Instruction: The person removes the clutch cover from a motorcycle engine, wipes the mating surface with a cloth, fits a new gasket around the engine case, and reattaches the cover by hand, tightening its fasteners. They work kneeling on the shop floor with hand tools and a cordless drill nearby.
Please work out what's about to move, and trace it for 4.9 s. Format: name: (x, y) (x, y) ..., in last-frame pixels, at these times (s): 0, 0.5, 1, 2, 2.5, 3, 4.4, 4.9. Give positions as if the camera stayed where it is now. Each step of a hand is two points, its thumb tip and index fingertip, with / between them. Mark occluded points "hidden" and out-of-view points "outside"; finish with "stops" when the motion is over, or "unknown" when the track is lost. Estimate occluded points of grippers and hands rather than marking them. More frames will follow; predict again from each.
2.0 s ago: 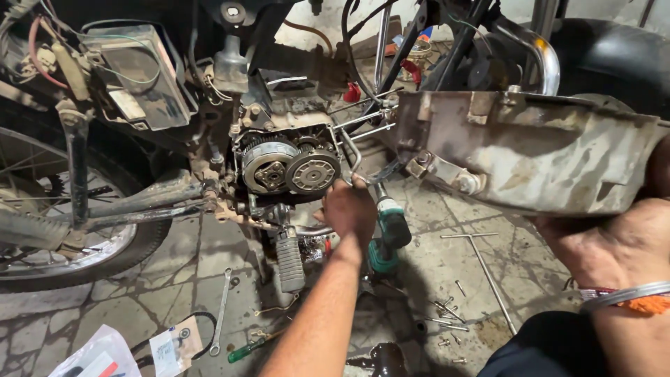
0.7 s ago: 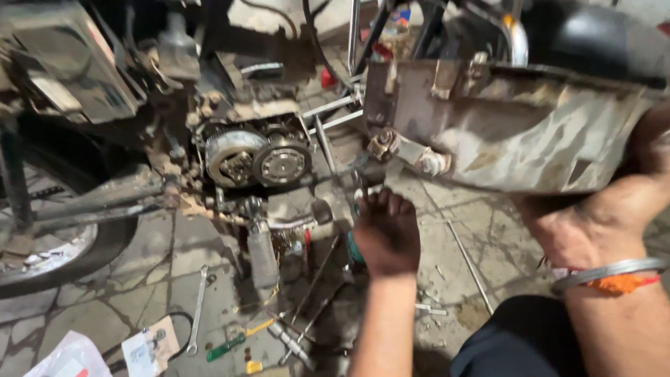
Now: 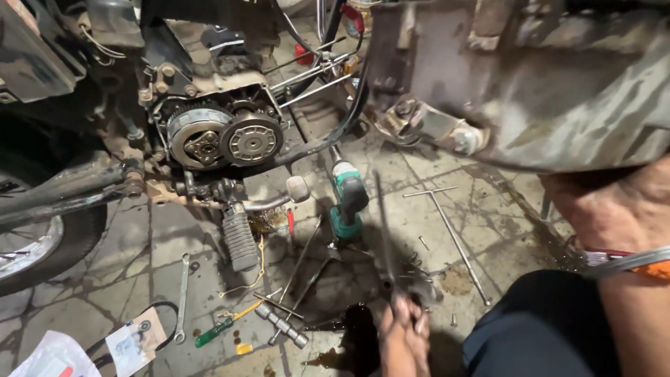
silver clutch cover: (506, 96) (532, 96) (449, 120) (304, 161) (273, 174) (252, 178) (231, 169) (233, 162)
metal rod tool with black head: (385, 241) (402, 234) (385, 225) (369, 237) stops
left hand: (400, 303)/(407, 296) (412, 258)/(407, 256) (397, 252)/(395, 251) (247, 224)/(179, 161) (224, 244)/(177, 182) (211, 248)/(177, 212) (197, 231)/(181, 219) (198, 223)/(180, 214)

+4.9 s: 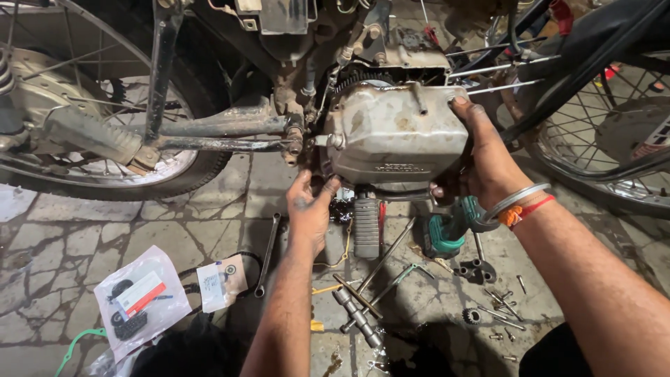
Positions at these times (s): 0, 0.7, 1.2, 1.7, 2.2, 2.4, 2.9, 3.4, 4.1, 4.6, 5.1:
silver clutch cover: (398, 136) (398, 129) (389, 124) (383, 122) (383, 118) (384, 119) (386, 120) (382, 114) stops
left hand: (336, 182)/(316, 169) (340, 175)/(316, 163) (326, 173)/(323, 164) (324, 170)/(317, 161) (322, 170)/(316, 161) (324, 172)/(318, 165) (325, 169)/(321, 162) (325, 167)/(323, 160) (326, 175)/(322, 162) (325, 169)/(321, 160) (333, 169)/(317, 159)
right hand: (462, 102)/(432, 129) (467, 99)/(442, 112) (459, 90)/(433, 110) (449, 87)/(424, 104) (449, 88)/(422, 109) (448, 90)/(429, 109) (451, 92)/(427, 110) (454, 87)/(432, 101) (449, 79)/(428, 100) (454, 82)/(431, 103) (450, 84)/(428, 111)

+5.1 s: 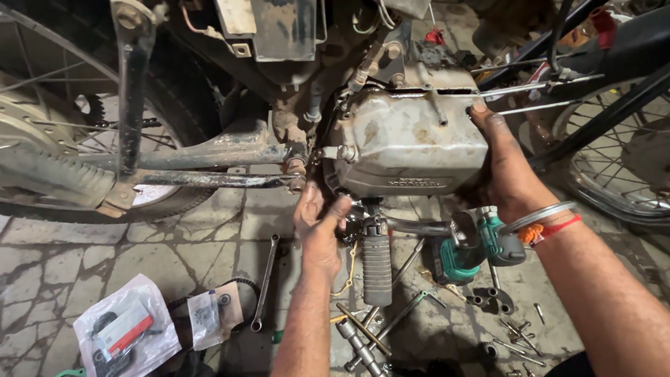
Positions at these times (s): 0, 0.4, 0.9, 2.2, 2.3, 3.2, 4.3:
silver clutch cover: (408, 142) (407, 145) (411, 162) outside outside outside outside
black cloth: (199, 369) (199, 369) (199, 369) (199, 369) (199, 369) (228, 244) (96, 279)
left hand: (342, 196)/(323, 181) (348, 203)/(308, 174) (349, 222)/(313, 190) (187, 308)/(173, 278) (191, 358)/(166, 312) (184, 268)/(215, 272) (35, 297)/(28, 279)
right hand: (485, 108)/(451, 133) (482, 111)/(447, 153) (488, 120)/(457, 143) outside outside (171, 343)/(173, 327) (43, 376)/(50, 371)

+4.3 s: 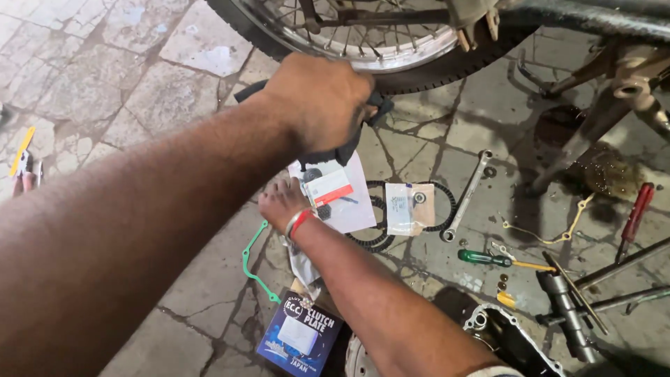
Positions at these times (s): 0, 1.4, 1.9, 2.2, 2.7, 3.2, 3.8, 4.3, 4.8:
green gasket: (247, 262) (247, 262) (247, 262) (247, 262) (249, 280) (250, 280) (225, 263) (441, 238) outside
black cloth: (335, 136) (335, 130) (336, 132) (336, 136) (336, 135) (338, 136) (312, 127) (352, 135) (465, 232)
left hand: (361, 115)/(351, 100) (375, 107)/(355, 89) (372, 110)/(353, 90) (372, 111)/(354, 91) (368, 111)/(355, 91) (365, 113)/(354, 89) (357, 105)/(343, 81) (394, 123)/(386, 89) (470, 215)/(496, 161)
right hand: (269, 202)/(271, 201) (272, 219)/(264, 209) (282, 228)/(272, 219) (282, 230)/(272, 222) (265, 246)/(256, 239) (270, 248)/(258, 238) (254, 217)/(250, 214) (426, 231)/(419, 196) outside

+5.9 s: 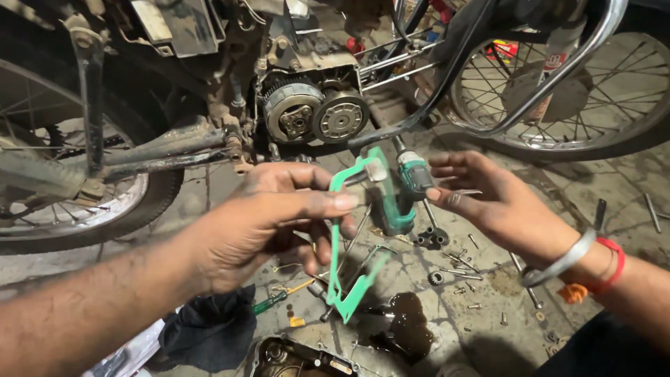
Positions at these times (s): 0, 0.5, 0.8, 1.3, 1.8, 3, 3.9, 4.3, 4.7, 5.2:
green gasket: (358, 232) (368, 208) (386, 208) (366, 149) (362, 130) (325, 104) (326, 101) (324, 100) (320, 93) (320, 88)
left hand: (344, 206)/(342, 210) (391, 203)/(399, 217) (341, 190)/(333, 189) (285, 159)/(286, 152) (276, 138)/(277, 139) (270, 115)/(271, 117) (268, 97)/(263, 89) (273, 91)/(263, 84) (265, 84)/(256, 81) (262, 77)/(252, 73)
right hand: (435, 199)/(428, 173) (403, 219)/(403, 201) (424, 174)/(428, 167) (450, 116)/(446, 114) (453, 95)/(449, 97) (389, 73)/(391, 74) (378, 85)/(382, 83) (373, 85)/(379, 81) (370, 82)/(374, 79) (370, 80)/(374, 76)

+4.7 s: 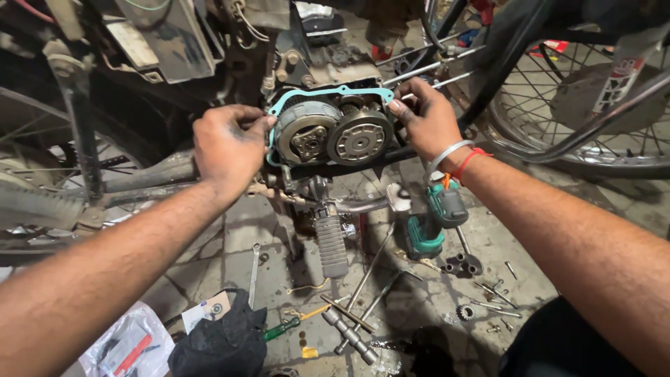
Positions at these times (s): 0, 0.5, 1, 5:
green gasket: (330, 126) (331, 120) (331, 120) (339, 92)
right hand: (390, 105)/(395, 101) (390, 102)/(395, 97) (389, 99)/(394, 95) (379, 135)/(378, 125)

